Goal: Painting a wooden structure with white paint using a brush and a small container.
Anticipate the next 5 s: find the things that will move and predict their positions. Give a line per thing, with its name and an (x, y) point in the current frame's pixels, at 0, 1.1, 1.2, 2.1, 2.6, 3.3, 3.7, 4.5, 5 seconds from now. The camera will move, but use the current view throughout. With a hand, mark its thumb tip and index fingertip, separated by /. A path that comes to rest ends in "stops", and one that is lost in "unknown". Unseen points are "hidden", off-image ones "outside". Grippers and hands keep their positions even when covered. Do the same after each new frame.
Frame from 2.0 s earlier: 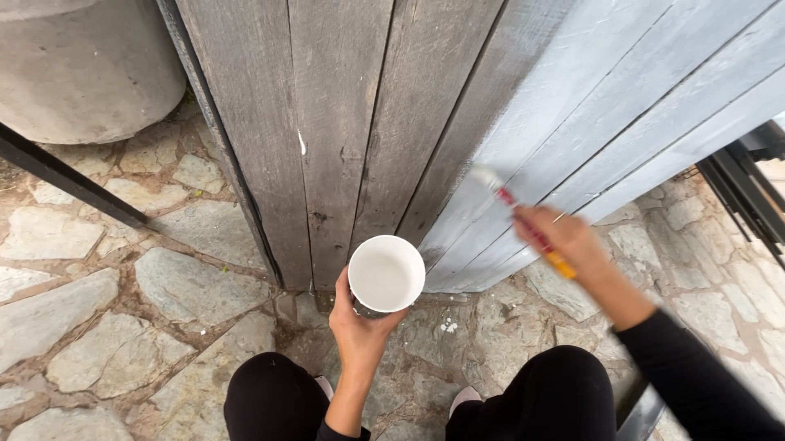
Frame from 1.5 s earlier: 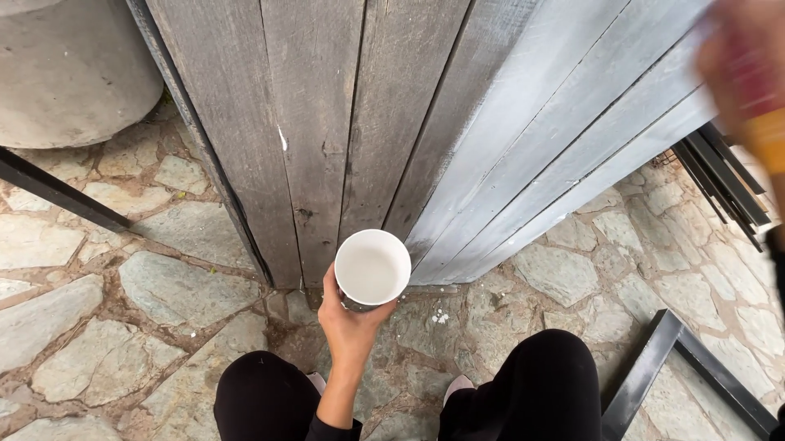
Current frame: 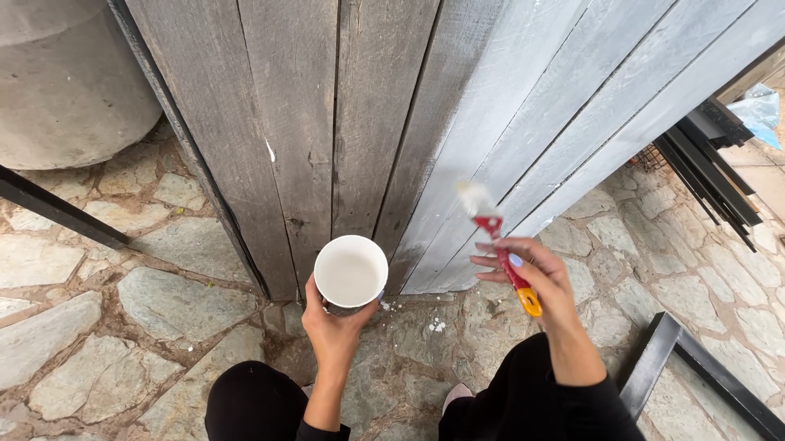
red-handled paintbrush: (495, 240) (535, 109) (504, 155) (460, 240) (419, 266) (430, 267) (408, 302) (412, 275) (419, 271)
right hand: (513, 261)/(500, 243) (524, 152)/(540, 118) (498, 188)/(511, 154) (464, 252)/(463, 237) (421, 287)/(425, 271) (427, 289)/(431, 271) (408, 309)/(409, 300) (411, 299)/(413, 278) (421, 297)/(418, 279)

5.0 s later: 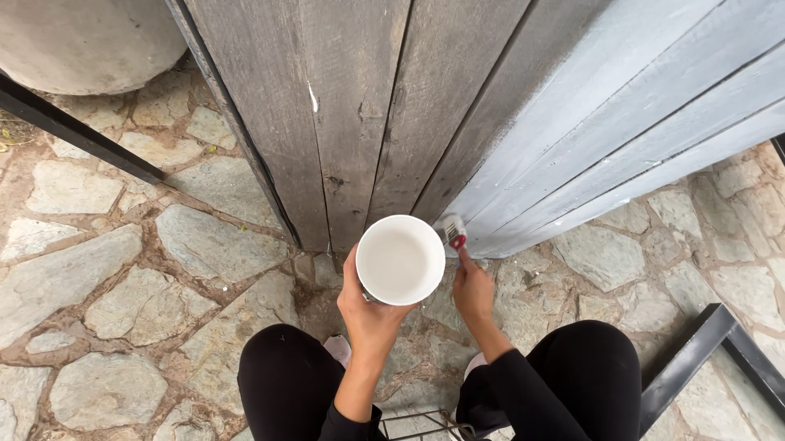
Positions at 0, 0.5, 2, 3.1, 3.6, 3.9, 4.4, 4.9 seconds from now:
small round paint container: (400, 260) (392, 259) (398, 263) (378, 258) (389, 255) (394, 257) (385, 259) (396, 257)
red-handled paintbrush: (459, 243) hidden (451, 271) (602, 112) (539, 204) outside (501, 210) (452, 261)
left hand: (419, 289)/(362, 245) (417, 289)/(357, 243) (420, 293)/(361, 247) (401, 290)/(342, 248) (410, 289)/(350, 244) (412, 291)/(356, 243) (408, 290)/(348, 248) (417, 288)/(360, 244)
right hand: (458, 270)/(457, 251) (437, 287)/(436, 264) (454, 278)/(451, 270) (589, 162)/(607, 129) (534, 238)/(541, 213) outside (501, 233)/(511, 212) (455, 274)/(456, 266)

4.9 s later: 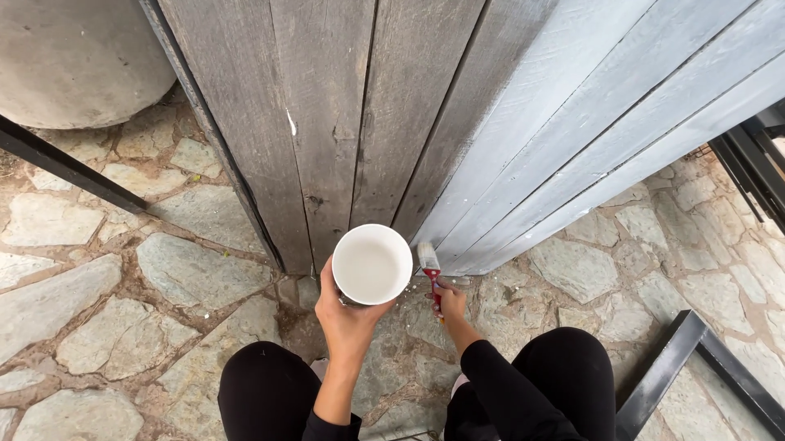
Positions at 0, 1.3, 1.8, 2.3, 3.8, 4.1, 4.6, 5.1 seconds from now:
small round paint container: (372, 265) (413, 275) (412, 271) (402, 266) (386, 262) (375, 262) (378, 273) (357, 286)
red-handled paintbrush: (432, 274) (446, 261) (439, 289) (444, 262) (499, 259) (466, 287) (426, 275) (429, 269)
left hand: (393, 293)/(337, 253) (413, 308)/(379, 258) (410, 307)/(374, 253) (407, 303)/(359, 250) (400, 294)/(346, 253) (394, 291)/(336, 254) (393, 294)/(339, 256) (378, 305)/(321, 271)
right hand: (435, 287)/(436, 280) (489, 264)/(475, 266) (487, 277)/(491, 285) (467, 254)/(449, 257) (531, 273)/(513, 260) (476, 301)/(472, 293) (430, 286)/(427, 284) (434, 279)/(430, 278)

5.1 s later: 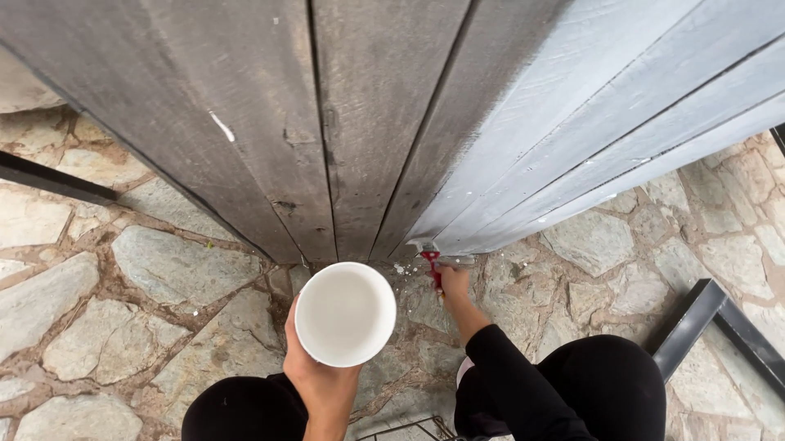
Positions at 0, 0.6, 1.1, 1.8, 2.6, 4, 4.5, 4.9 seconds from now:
small round paint container: (345, 314) (354, 313) (322, 316) (324, 314) (315, 317) (324, 322) (324, 313) (320, 307)
red-handled paintbrush: (432, 260) (435, 303) (419, 282) (414, 270) (448, 265) (420, 281) (477, 246) (484, 208)
left hand: (370, 334)/(299, 299) (391, 343)/(316, 303) (358, 339)/(288, 304) (350, 330)/(288, 300) (343, 333)/(276, 302) (348, 336)/(283, 302) (350, 333)/(280, 299) (350, 329)/(279, 297)
right hand: (438, 272)/(433, 269) (440, 316)/(436, 308) (424, 292)/(418, 298) (416, 282)/(410, 283) (445, 284)/(436, 280) (423, 289)/(414, 297) (481, 261)/(467, 264) (484, 232)/(465, 233)

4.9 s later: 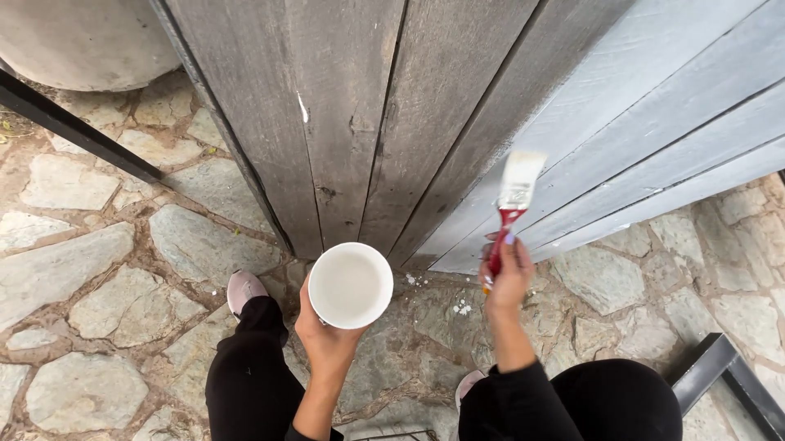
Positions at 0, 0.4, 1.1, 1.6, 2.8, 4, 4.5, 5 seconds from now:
small round paint container: (350, 285) (349, 300) (355, 296) (380, 283) (417, 286) (394, 277) (372, 283) (367, 306)
red-handled paintbrush: (508, 218) (421, 292) (426, 281) (497, 273) (432, 308) (466, 278) (446, 299) (432, 293)
left hand: (374, 310)/(315, 271) (369, 315)/(315, 277) (373, 312)/(319, 273) (388, 309)/(343, 264) (413, 322)/(381, 265) (400, 312)/(353, 266) (390, 309)/(333, 271) (377, 309)/(330, 272)
right hand: (505, 240)/(488, 239) (426, 302)/(421, 310) (427, 289)/(423, 295) (510, 302)/(500, 287) (464, 301)/(468, 305) (497, 283)/(484, 275) (454, 313)/(451, 311) (435, 303)/(432, 300)

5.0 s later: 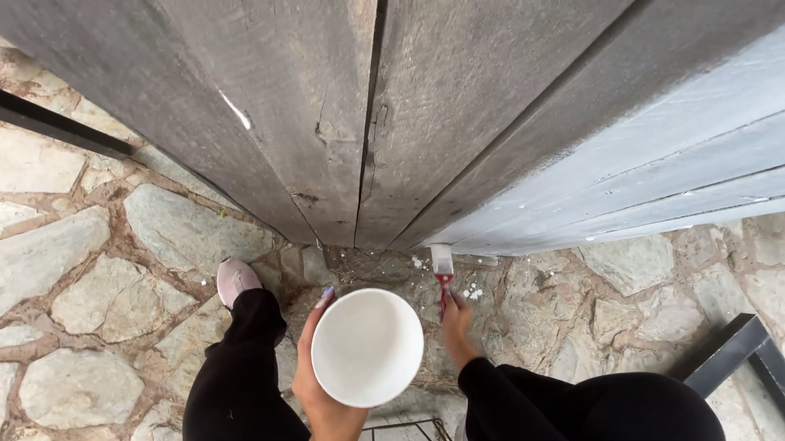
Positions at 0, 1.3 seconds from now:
small round paint container: (367, 348) (344, 351)
red-handled paintbrush: (444, 281) (424, 266)
left hand: (379, 351)/(319, 306) (334, 340)/(299, 304)
right hand: (447, 292)/(444, 288) (431, 281)/(426, 281)

